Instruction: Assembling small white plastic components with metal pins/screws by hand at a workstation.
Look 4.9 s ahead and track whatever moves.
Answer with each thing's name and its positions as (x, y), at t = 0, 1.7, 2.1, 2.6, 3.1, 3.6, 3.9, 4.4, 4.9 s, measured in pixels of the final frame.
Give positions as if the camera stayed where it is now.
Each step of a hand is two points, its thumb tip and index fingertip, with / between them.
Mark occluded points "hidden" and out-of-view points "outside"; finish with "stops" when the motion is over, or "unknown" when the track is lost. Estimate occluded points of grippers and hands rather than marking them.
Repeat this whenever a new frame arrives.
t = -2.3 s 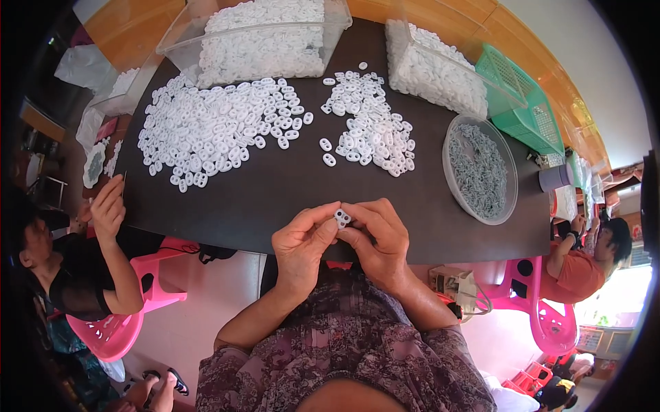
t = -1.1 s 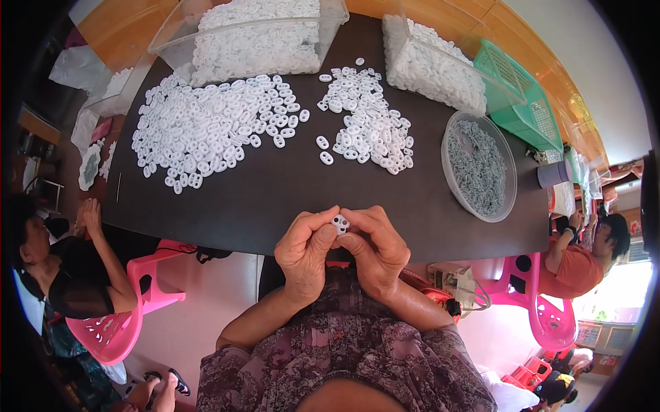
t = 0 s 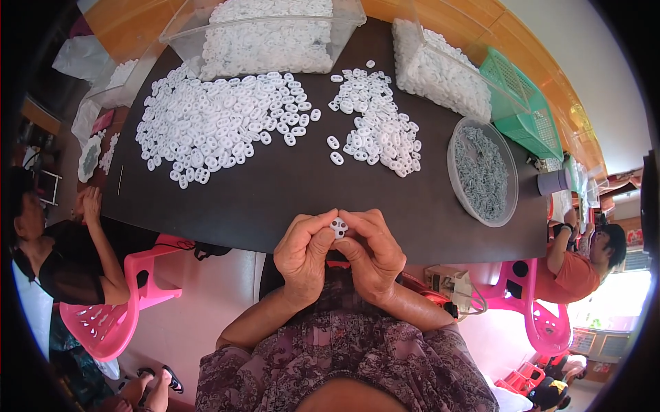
white plastic cord lock: (338, 228) (332, 229) (332, 226) (331, 227) (332, 230) (331, 235) (331, 241) (331, 237) (366, 216)
left hand: (332, 230)/(333, 214) (322, 230)/(324, 216) (324, 232)/(325, 209) (324, 233)/(326, 211) (325, 237)/(326, 214) (323, 240)/(324, 222) (325, 243)/(324, 228) (322, 239)/(326, 223) (345, 227)/(343, 202)
right hand: (336, 241)/(345, 214) (328, 245)/(338, 218) (330, 241)/(340, 215) (328, 239)/(337, 216) (327, 242)/(337, 219) (324, 243)/(336, 223) (325, 244)/(335, 228) (326, 243)/(337, 224) (377, 217)/(382, 207)

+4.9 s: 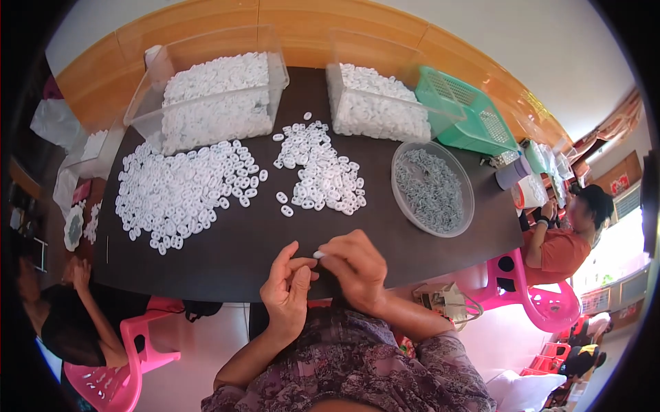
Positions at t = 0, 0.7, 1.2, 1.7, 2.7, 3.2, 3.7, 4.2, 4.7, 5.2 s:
white plastic cord lock: (319, 254) (376, 118) hidden hidden hidden hidden hidden hidden hidden hidden
small white plastic insert: hidden hidden hidden (309, 231) (313, 251) (315, 260) (310, 261) (314, 260) (313, 261) (310, 255)
left hand: (303, 268)/(298, 247) (275, 216)/(276, 206) (291, 205)/(295, 201) (307, 230)/(305, 229) (295, 253)/(297, 250) (312, 257)/(312, 255) (306, 256)/(307, 256) (309, 257)/(310, 256) (309, 261)/(310, 257) (307, 255)/(309, 251)
right hand: (330, 253)/(330, 244) (381, 122)/(382, 112) (367, 185)/(366, 179) (330, 228)/(324, 216) (307, 259)/(310, 253) (422, 201)/(422, 196) (411, 196)/(408, 193) (406, 193)/(407, 195) (402, 189)/(404, 191) (360, 238)/(358, 232)

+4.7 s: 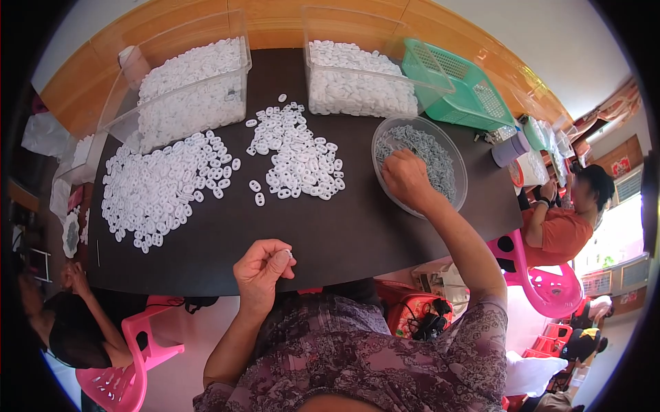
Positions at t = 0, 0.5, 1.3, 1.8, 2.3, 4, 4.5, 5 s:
white oval plastic shell: (259, 199) (259, 199) (259, 199) (259, 199) (259, 199) (265, 213) (272, 245) (279, 244)
small white plastic insert: (289, 252) (285, 246) (279, 254) (273, 255) (264, 251) (255, 248) (253, 245) (261, 247)
tiny metal spring pin: hidden hidden (286, 252) (279, 254) (269, 250) (261, 246) (260, 242) (268, 244)
left hand: (284, 252)/(286, 248) (281, 246)/(284, 241) (279, 256)/(283, 252) (274, 260)/(277, 253) (263, 254)/(267, 247) (250, 251)/(256, 242) (249, 248)/(254, 240) (257, 249)/(263, 244)
right hand: (387, 170)/(390, 171) (336, 226)/(332, 220) (292, 256)/(292, 247) (284, 257)/(284, 250) (278, 251)/(274, 245) (278, 216)/(271, 211) (283, 247)/(275, 237) (285, 245)/(278, 239)

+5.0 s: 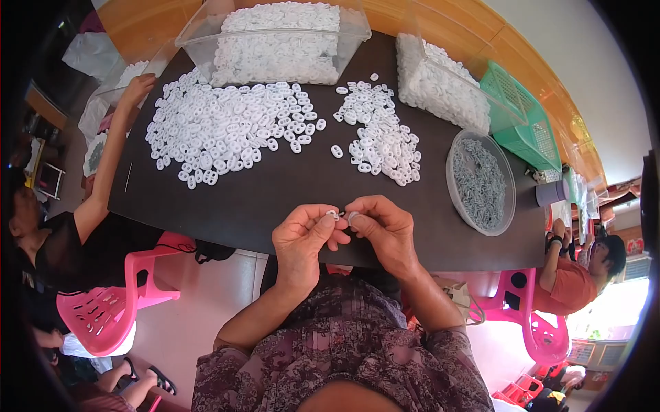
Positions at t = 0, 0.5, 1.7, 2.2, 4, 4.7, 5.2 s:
white oval plastic shell: (352, 216) (355, 212) (337, 216) (335, 215) (329, 226) stops
small white plastic insert: (332, 214) (337, 220) (333, 221) (331, 219) (331, 231) stops
left hand: (329, 214)/(335, 212) (337, 222)/(340, 213) (335, 226)/(331, 205) (329, 219)/(331, 202) (323, 232)/(324, 217) stops
right hand: (355, 219)/(351, 211) (362, 208)/(356, 202) (349, 218)/(344, 210) (339, 230)/(340, 207) (332, 236)/(335, 215) (326, 237)/(332, 218) (325, 238)/(333, 219)

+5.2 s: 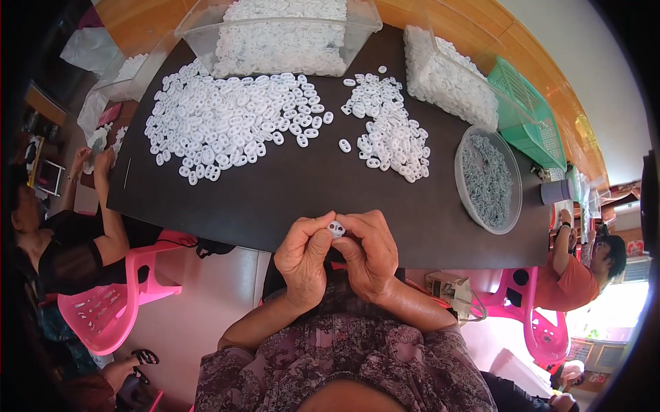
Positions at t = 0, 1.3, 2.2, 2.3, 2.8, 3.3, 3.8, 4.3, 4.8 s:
white oval plastic shell: (336, 229) (338, 229) (473, 84) hidden hidden hidden hidden hidden hidden
small white plastic insert: hidden hidden hidden hidden (352, 175) (355, 180) (374, 209) (372, 224) (368, 229)
left hand: (327, 233)/(332, 216) (325, 229)/(332, 216) (346, 164)/(356, 151) (348, 156)/(360, 144) (341, 170)/(349, 164) (348, 182)/(351, 175) (367, 210)/(366, 207) (367, 223)/(365, 219) (363, 226)/(360, 220)
right hand: (333, 237)/(342, 218) (337, 235)/(343, 218) (473, 89)/(476, 81) (457, 108)/(461, 100) (442, 165)/(441, 157) (407, 193)/(407, 184) (371, 228)/(374, 219) (474, 190)/(473, 185) (464, 181)/(465, 176)

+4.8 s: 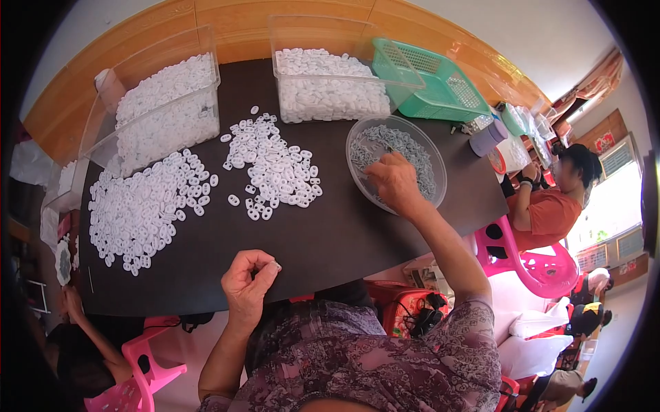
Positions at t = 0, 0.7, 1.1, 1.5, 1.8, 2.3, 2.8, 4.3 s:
small white plastic insert: (277, 266) (278, 267) (276, 266) (274, 259) (265, 259) (262, 265) (261, 270) (256, 266)
tiny metal spring pin: hidden hidden hidden hidden (269, 246) (266, 255) (264, 262) (261, 260)
left hand: (273, 264)/(269, 260) (275, 268)/(271, 263) (273, 266)/(269, 262) (272, 261)/(269, 252) (267, 262)/(261, 248) (262, 267)/(258, 253) (264, 269)/(256, 257) (255, 266)/(247, 252)
right hand: (372, 177)/(371, 173) (370, 177)/(371, 175) (378, 166)/(378, 165) (299, 226)/(292, 220) (272, 241)/(268, 232) (274, 256)/(270, 245) (272, 261)/(267, 255) (284, 225)/(274, 215)

